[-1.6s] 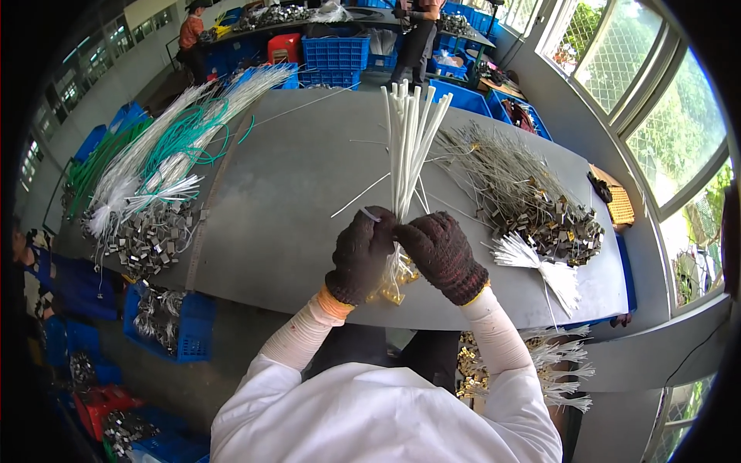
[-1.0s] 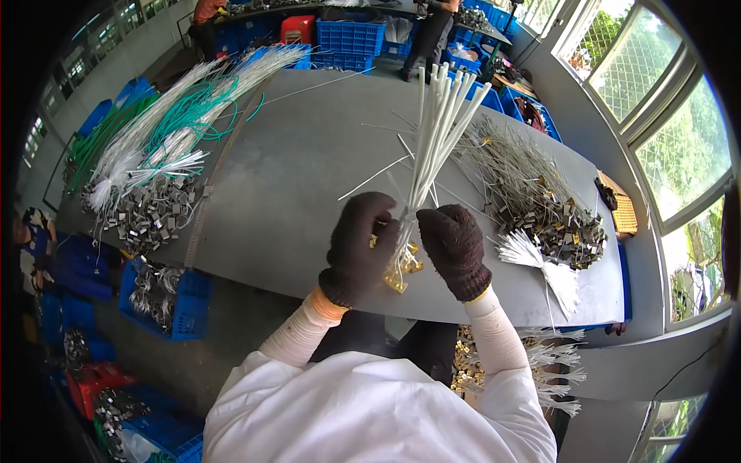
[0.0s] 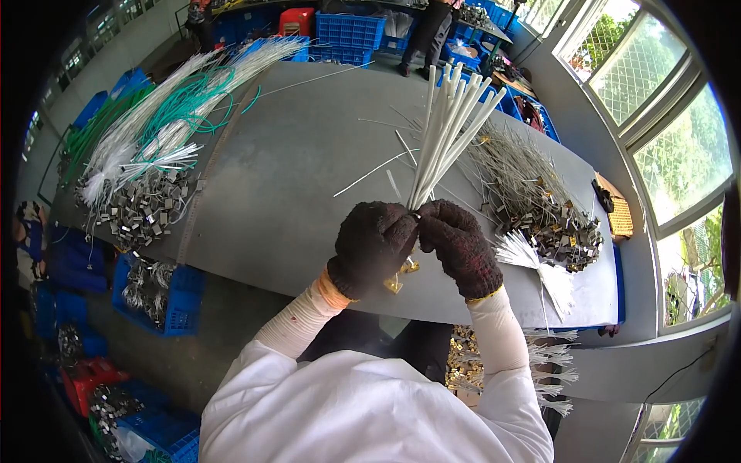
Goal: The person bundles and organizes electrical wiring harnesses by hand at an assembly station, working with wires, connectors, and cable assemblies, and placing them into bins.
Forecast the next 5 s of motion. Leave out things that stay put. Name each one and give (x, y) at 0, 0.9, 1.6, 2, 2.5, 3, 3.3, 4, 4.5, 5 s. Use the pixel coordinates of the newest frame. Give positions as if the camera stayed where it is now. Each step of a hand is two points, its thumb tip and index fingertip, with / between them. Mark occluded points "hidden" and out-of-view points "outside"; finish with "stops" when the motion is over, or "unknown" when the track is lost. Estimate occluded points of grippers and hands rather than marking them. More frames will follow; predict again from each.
tied bundle of white-sleeved wires with gold connectors: (419, 194) (431, 195) (570, 404) (507, 436) (492, 428) (480, 387) stops
left hand: (409, 231)/(414, 220) (433, 236)/(428, 208) (479, 349)/(500, 329) (454, 320)/(469, 307) (453, 322)/(473, 309) (452, 325)/(473, 312) (453, 322)/(468, 310) (429, 322)/(449, 306) (433, 320)/(453, 307) (431, 314)/(449, 305)
right hand: (423, 218)/(418, 220) (409, 212)/(423, 155) (631, 406)/(635, 398) (544, 428)/(541, 433) (517, 437)/(513, 438) (517, 422)/(518, 423) (490, 386)/(495, 379) (489, 389)/(495, 384) outside outside

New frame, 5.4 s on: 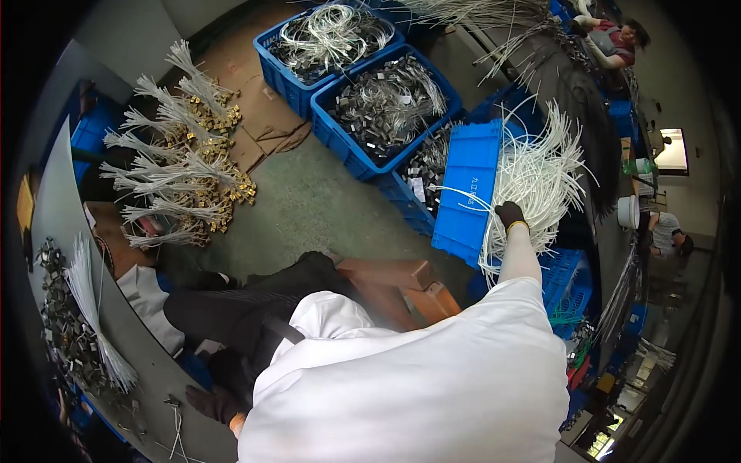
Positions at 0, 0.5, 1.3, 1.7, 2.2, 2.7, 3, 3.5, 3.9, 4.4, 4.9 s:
blue crate of white sleeves: (498, 194) (492, 186) (486, 181) (457, 161) (444, 166) (448, 169) (444, 156) (410, 117) (403, 122) stops
right hand: (497, 211)/(501, 209) (476, 194)/(478, 190) (483, 161)/(481, 156) (449, 107)/(449, 99) (418, 112)/(422, 95) (388, 207)/(404, 190) (399, 192)/(405, 185) (358, 78)/(372, 81) (328, 102)/(346, 93) (504, 95)/(508, 83) (499, 146)/(505, 144)

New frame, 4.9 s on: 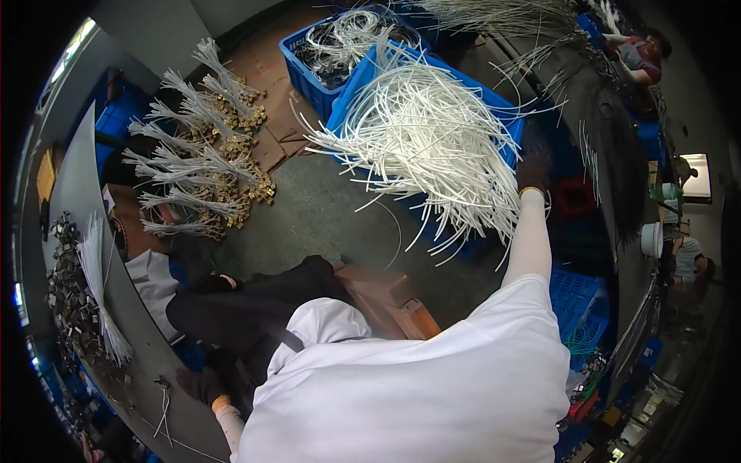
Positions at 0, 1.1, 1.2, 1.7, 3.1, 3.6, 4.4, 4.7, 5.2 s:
bunch of curved white sleeves: hidden (565, 85) (563, 49) hidden outside outside outside outside outside
left hand: (202, 367)/(179, 368) (202, 364)/(178, 367) (202, 364)/(179, 367) (170, 341)/(139, 331) outside outside outside outside outside
right hand: (520, 161)/(527, 160) (553, 93)/(559, 85) (547, 53)/(559, 43) unknown

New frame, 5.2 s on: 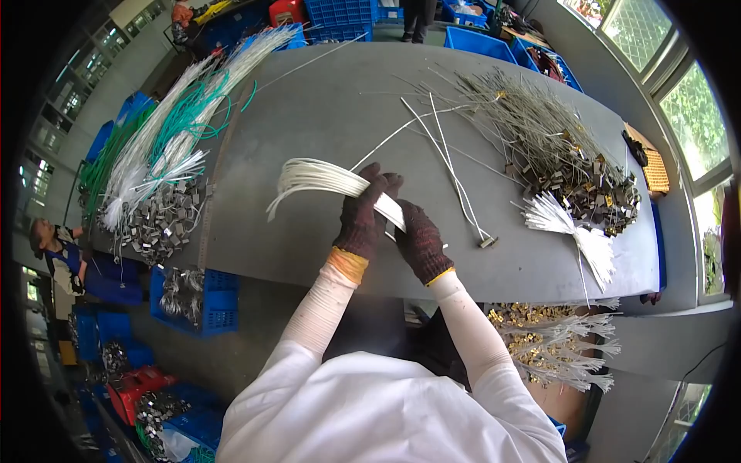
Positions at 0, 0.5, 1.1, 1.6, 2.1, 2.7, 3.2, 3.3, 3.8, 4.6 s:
bunch of curved white sleeves: (347, 183) (334, 191) (328, 174) (335, 176) (359, 189) (354, 192) (365, 207) stops
left hand: (375, 173)/(377, 158) (331, 162)/(331, 168) (376, 178)/(373, 162) (363, 163)/(363, 150) (381, 175)/(384, 169) (360, 172)/(366, 171) (362, 183)/(376, 182) (362, 183)/(376, 182) (361, 183)/(376, 181) (408, 213)/(405, 201)
right hand: (399, 227)/(401, 203) (429, 256)/(428, 239) (411, 246)/(431, 206) (409, 226)/(413, 208) (409, 228)/(411, 212) (446, 253)/(443, 237) (423, 265)/(435, 242) (417, 266)/(433, 242) (453, 242)/(441, 234) (404, 237)/(413, 214)

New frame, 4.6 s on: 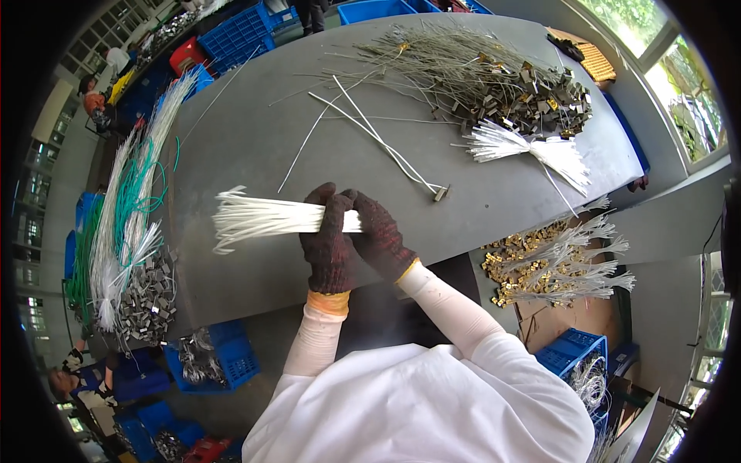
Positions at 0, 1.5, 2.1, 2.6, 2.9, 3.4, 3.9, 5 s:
bunch of curved white sleeves: (295, 216) (314, 204) (271, 192) (265, 201) (253, 206) (318, 189) (435, 220) (255, 219)
metal connector with two white-sleeved leads: (384, 145) (384, 145) (378, 141) (375, 170) (365, 165) (459, 247) (498, 330) (313, 189)
left hand: (335, 201)/(331, 190) (400, 237)/(403, 216) (363, 231)/(359, 215) (369, 219)/(365, 212) (357, 216)/(359, 212) (418, 229)/(425, 223) (489, 338)/(505, 323) (312, 229)/(318, 219)
right hand: (349, 223)/(348, 199) (423, 215)/(399, 213) (411, 177)/(413, 173) (416, 209)/(418, 203) (423, 209)/(419, 202) (492, 295)/(490, 286) (492, 308)/(495, 301) (339, 208)/(338, 191)

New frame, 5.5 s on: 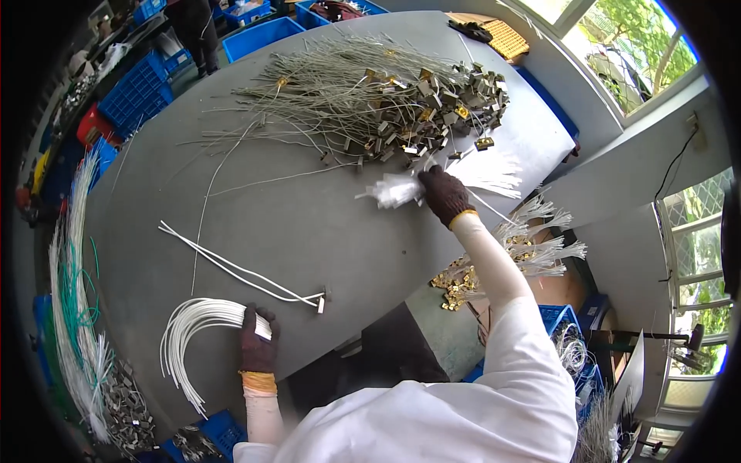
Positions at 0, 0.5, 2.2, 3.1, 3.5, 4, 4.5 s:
bunch of curved white sleeves: (203, 313) (198, 317) (286, 141) (244, 168) (189, 284) (146, 362) (213, 306)
bundle of white plastic ties: (440, 179) (468, 184) (471, 223) (471, 223) (491, 218) (578, 156) (515, 144)
pile of bare wires with metal connectors: (382, 102) (382, 102) (384, 123) (365, 129) stops
left hand: (248, 314)/(256, 307) (245, 315)/(250, 310) (355, 193)/(358, 185) (295, 193)/(295, 185) (278, 277)/(266, 265) (207, 318)/(218, 309) (316, 304)/(313, 295)
right hand: (430, 188)/(427, 178) (479, 193)/(464, 166) (464, 104)/(461, 95) (497, 110)/(494, 104) (482, 217)/(488, 204) (573, 147)/(583, 137) (465, 185)/(469, 162)

